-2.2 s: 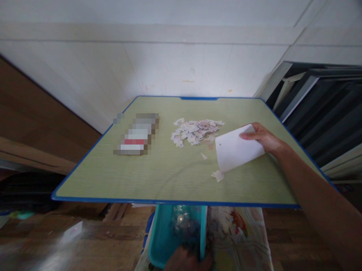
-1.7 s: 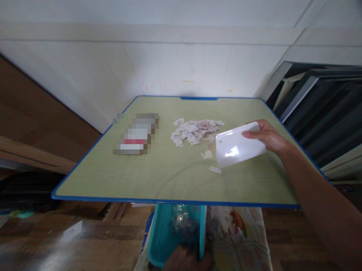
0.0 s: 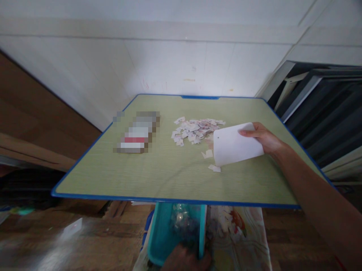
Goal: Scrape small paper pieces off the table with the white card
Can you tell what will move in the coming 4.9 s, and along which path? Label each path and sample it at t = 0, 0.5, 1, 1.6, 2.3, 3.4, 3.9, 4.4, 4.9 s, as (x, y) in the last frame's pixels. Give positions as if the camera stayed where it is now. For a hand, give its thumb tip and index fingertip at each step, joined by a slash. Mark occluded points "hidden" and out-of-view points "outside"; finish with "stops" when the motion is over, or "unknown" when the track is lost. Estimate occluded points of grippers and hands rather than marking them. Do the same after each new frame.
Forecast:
white plastic card: (238, 145) (238, 145) (237, 141) (247, 140) (243, 136) (242, 149) (244, 155) (240, 166) (241, 160)
small bunch of white paper scraps: (214, 168) (215, 171) (213, 163) (215, 160) (215, 159) (228, 178) (228, 186) (231, 202) (233, 203)
right hand: (240, 134)/(238, 135) (240, 135)/(239, 136) (241, 132)/(240, 134) (249, 129)/(250, 131) (249, 128)/(249, 129) (245, 137)/(244, 137) (246, 144)/(245, 144) (243, 153)/(239, 154) (245, 148)/(244, 149)

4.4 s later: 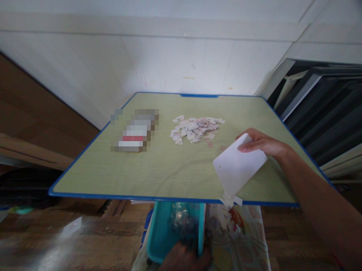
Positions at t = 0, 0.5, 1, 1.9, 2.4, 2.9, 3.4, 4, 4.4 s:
white plastic card: (239, 165) (240, 159) (246, 156) (247, 125) (228, 138) (209, 150) (235, 130) stops
pink paper scrap: (210, 144) (210, 144) (210, 144) (210, 144) (203, 156) (197, 167) (194, 168) stops
pink paper scrap: (223, 148) (223, 148) (223, 148) (223, 148) (217, 148) (211, 147) (206, 146) (205, 151) (204, 156)
right hand: (242, 152)/(238, 152) (244, 147)/(243, 147) (249, 144)/(249, 145) (254, 119)/(252, 116) (235, 133)/(234, 136) (219, 145)/(224, 151) (242, 125)/(242, 127) stops

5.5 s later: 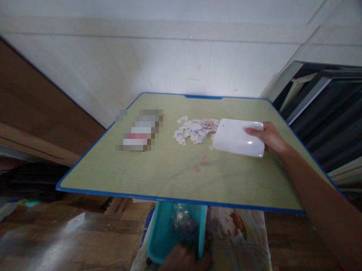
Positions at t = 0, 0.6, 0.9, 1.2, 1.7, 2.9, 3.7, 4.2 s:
white plastic card: (239, 138) (249, 170) (249, 169) (249, 175) (231, 139) (198, 169) (197, 177) (197, 183)
pink paper scrap: (196, 169) (196, 169) (196, 169) (196, 169) (196, 169) (184, 196) hidden hidden
pink paper scrap: (205, 160) (205, 160) (205, 160) (205, 160) (205, 160) (185, 191) hidden hidden
small white paper scrap: (212, 148) (235, 203) (235, 205) hidden hidden hidden hidden hidden
right hand: (246, 132)/(246, 134) (251, 157)/(253, 160) (251, 155)/(254, 158) (251, 160)/(255, 163) (239, 135)/(237, 138) (208, 166)/(216, 172) (207, 174)/(221, 177) (209, 180)/(224, 180)

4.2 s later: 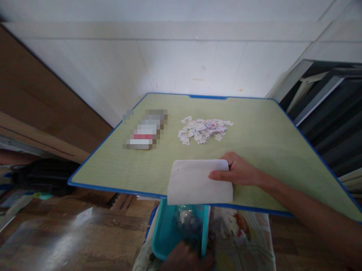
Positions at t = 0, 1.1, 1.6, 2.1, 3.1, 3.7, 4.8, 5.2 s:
white plastic card: (200, 182) (247, 122) (246, 133) (245, 133) (246, 133) (246, 134) (242, 136) (243, 136)
left hand: (204, 263)/(208, 254) (202, 257)/(207, 253) stops
right hand: (213, 180)/(228, 181) (256, 118)/(254, 115) (252, 128)/(250, 125) (251, 129)/(249, 126) (252, 130)/(250, 126) (251, 130)/(249, 127) (247, 134)/(248, 132) (248, 134)/(249, 133)

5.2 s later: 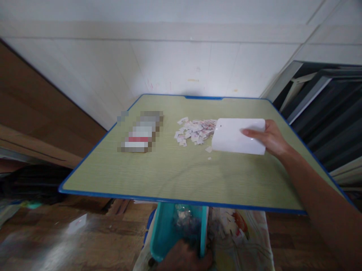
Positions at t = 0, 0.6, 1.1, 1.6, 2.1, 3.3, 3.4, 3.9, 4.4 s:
white plastic card: (239, 136) (242, 143) (236, 152) (249, 157) (242, 151) (244, 168) (243, 169) (248, 147) (243, 178)
square white paper scrap: (209, 150) (214, 165) (214, 173) (219, 173) (222, 179) (237, 204) (238, 206) (237, 207) hidden
right hand: (244, 134)/(244, 133) (245, 140)/(246, 139) (241, 147)/(238, 144) (252, 149)/(252, 150) (246, 147)/(244, 146) (249, 157)/(245, 151) (249, 159)/(245, 154) (251, 142)/(247, 139) (250, 170)/(245, 168)

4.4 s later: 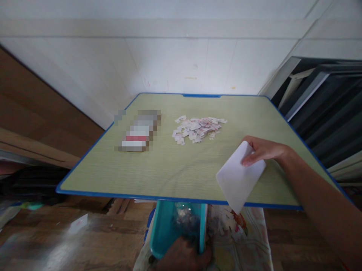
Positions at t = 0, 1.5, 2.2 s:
white plastic card: (240, 175) (229, 135) (227, 136)
right hand: (247, 167)/(243, 165) (235, 130)/(232, 128) (233, 134)/(230, 131)

